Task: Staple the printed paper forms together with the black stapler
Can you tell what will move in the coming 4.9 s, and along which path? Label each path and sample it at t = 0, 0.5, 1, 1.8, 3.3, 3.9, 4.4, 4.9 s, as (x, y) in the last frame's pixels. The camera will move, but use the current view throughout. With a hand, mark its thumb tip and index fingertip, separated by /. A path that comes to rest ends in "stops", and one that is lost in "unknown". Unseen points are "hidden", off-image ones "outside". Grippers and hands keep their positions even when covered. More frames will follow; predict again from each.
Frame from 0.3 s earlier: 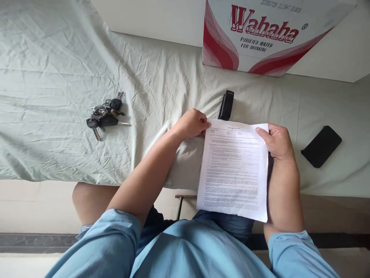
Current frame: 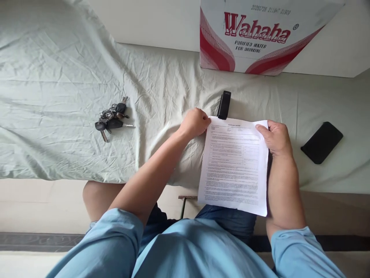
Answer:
stack of printed paper forms: (235, 164) (234, 161) (239, 167) (232, 134) (237, 131) (239, 130) (221, 93) (229, 68)
left hand: (206, 121)/(204, 127) (204, 124)/(218, 113) (208, 120)/(211, 109) (217, 117)/(201, 121) (210, 109)/(203, 125) (211, 111)/(207, 123) (192, 97)/(198, 104) (193, 102)/(197, 101)
right hand: (253, 125)/(257, 131) (257, 124)/(264, 132) (261, 129)/(262, 134) (263, 116)/(265, 115) (272, 113)/(271, 121) (274, 112)/(274, 122) (290, 109)/(273, 107) (259, 121)/(267, 111)

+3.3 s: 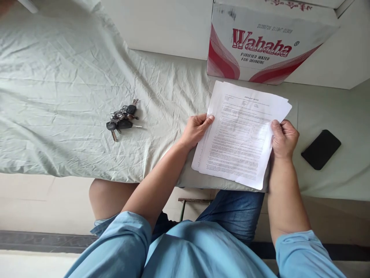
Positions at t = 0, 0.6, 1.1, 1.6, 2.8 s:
stack of printed paper forms: (240, 135) (242, 135) (227, 99) (236, 78) (268, 127)
left hand: (217, 114)/(209, 128) (218, 115)/(212, 127) (200, 102)/(204, 109) (202, 107)/(204, 106) (212, 129)/(208, 121)
right hand: (274, 120)/(272, 127) (276, 118)/(276, 128) (291, 117)/(274, 114) (262, 126)/(270, 118) (270, 145)/(281, 138)

